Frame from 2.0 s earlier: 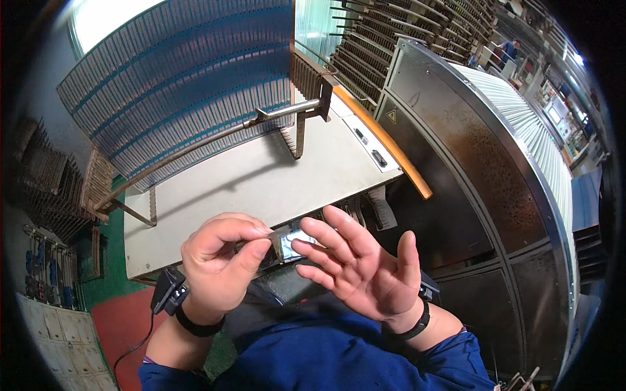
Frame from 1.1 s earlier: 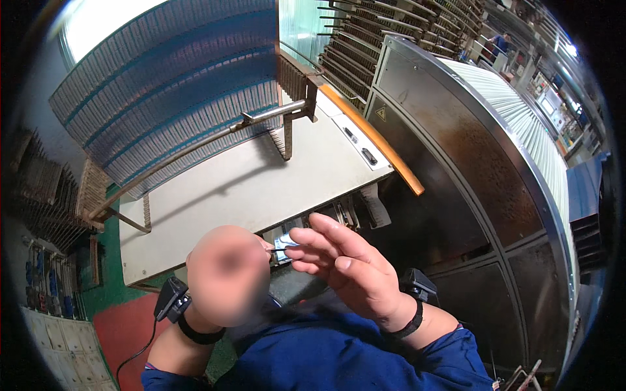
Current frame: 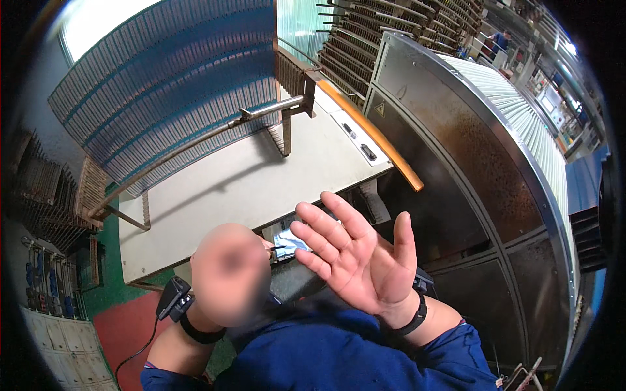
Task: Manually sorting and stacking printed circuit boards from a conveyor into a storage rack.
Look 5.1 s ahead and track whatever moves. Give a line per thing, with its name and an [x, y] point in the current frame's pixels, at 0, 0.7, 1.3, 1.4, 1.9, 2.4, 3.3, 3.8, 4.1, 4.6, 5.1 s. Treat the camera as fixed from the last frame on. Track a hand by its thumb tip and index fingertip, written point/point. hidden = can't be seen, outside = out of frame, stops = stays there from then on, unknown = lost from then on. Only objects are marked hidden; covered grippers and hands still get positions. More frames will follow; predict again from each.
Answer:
small thin black pick: [278, 246] [275, 246] [282, 247] [282, 248] [286, 254] [294, 262] [303, 256] [309, 270] hidden hidden hidden
left hand: [265, 256]/[259, 251] [259, 255]/[261, 250] [265, 254]/[267, 249] [266, 255]/[268, 251] [269, 260]/[271, 256] [277, 266]/[280, 260] [287, 264]/[288, 259] [301, 277]/[301, 266] [267, 262]/[268, 258] [265, 242]/[273, 241] [277, 242]/[285, 241]

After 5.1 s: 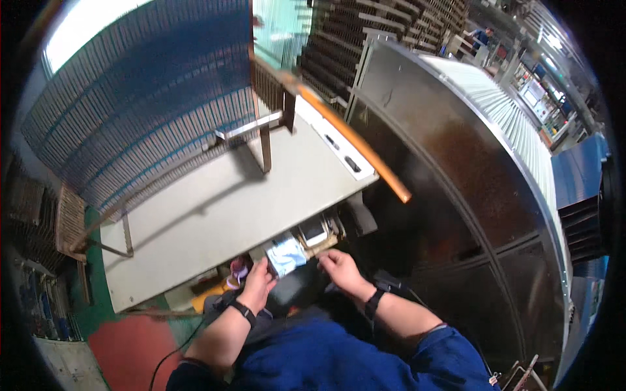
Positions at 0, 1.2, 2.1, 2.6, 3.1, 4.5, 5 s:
large blue circuit board: hidden [600, 190] [575, 173] [565, 168] [577, 181] hidden hidden
left hand: [263, 259]/[271, 257] [151, 158]/[156, 148] [391, 222]/[440, 177] [308, 193]/[344, 152] [171, 153]/[170, 139] [98, 68]/[104, 55] unknown
right hand: [320, 259]/[318, 260] [589, 178]/[602, 185] unknown

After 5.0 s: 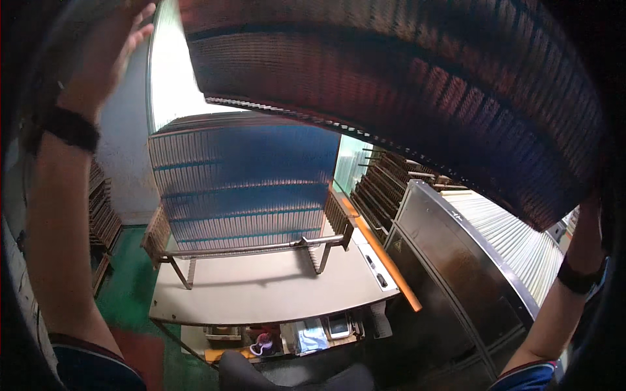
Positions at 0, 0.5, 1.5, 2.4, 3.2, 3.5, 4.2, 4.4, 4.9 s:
large blue circuit board: [455, 86] [265, 69] [224, 123] [231, 120] [220, 127] [228, 125] [236, 120] [232, 110] [224, 141]
left hand: outside [72, 63]/[78, 49] [133, 138]/[135, 143] [126, 145]/[132, 142] [134, 142]/[133, 145] [135, 154]/[135, 160] [143, 155]/[130, 140] [150, 120]/[139, 108] [146, 158]/[136, 154]

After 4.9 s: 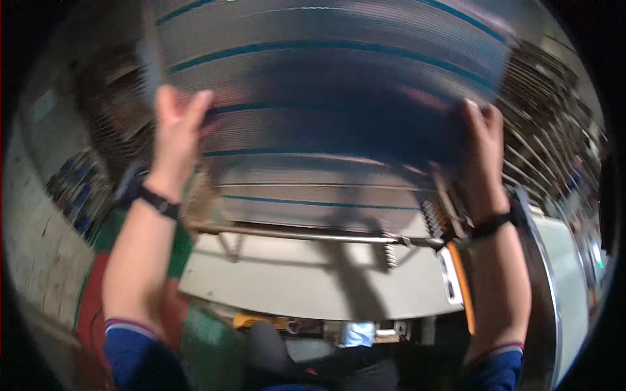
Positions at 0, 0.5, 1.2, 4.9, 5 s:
large blue circuit board: [333, 83] [346, 114] [353, 144] [411, 170] [411, 170]
left hand: [207, 92]/[193, 85] [191, 91]/[173, 76] [300, 91]/[299, 51] [341, 80]/[353, 57] outside
right hand: [470, 103]/[467, 102] [451, 130]/[460, 125] [429, 119]/[441, 85] unknown

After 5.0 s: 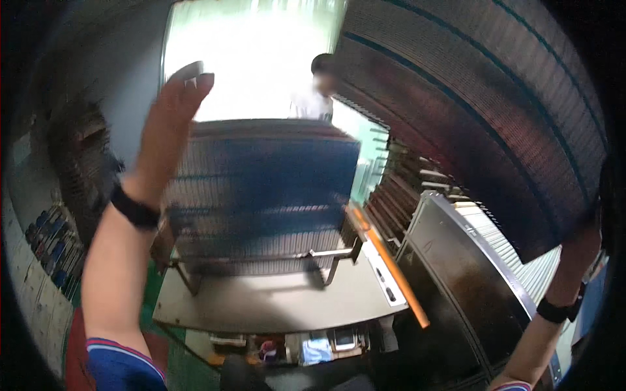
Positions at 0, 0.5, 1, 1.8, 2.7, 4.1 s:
large blue circuit board: [484, 103] [243, 133] [246, 140] [251, 142] [242, 169] [244, 163]
left hand: [199, 84]/[202, 67] [116, 124]/[131, 117] [141, 149]/[144, 151] [142, 150]/[138, 136] [139, 179]/[134, 169] [232, 236]/[230, 221]
right hand: [595, 204]/[595, 190] [455, 127]/[450, 110] [365, 102]/[357, 107] [362, 138]/[355, 140] [389, 80]/[401, 70] [275, 98]/[286, 66]

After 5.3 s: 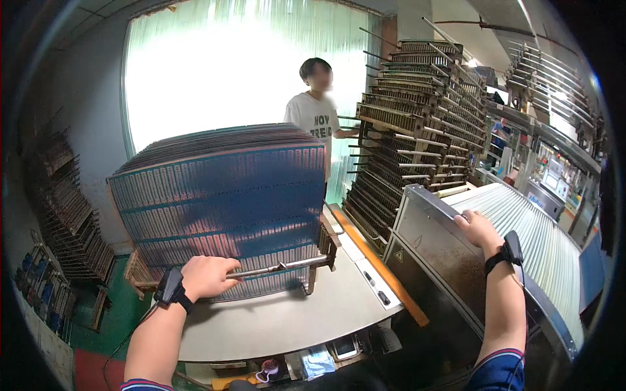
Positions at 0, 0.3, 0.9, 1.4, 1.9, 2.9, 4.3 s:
left hand: [238, 283]/[235, 270] [240, 280]/[234, 269] [249, 264]/[242, 264] [237, 267]/[230, 268] [244, 263]/[237, 264] [243, 264]/[237, 265] [230, 260]/[227, 264]
right hand: [459, 221]/[465, 216] [458, 220]/[461, 216] outside/[292, 385] outside/[312, 385] outside [494, 232]/[493, 235] [489, 228]/[490, 222]

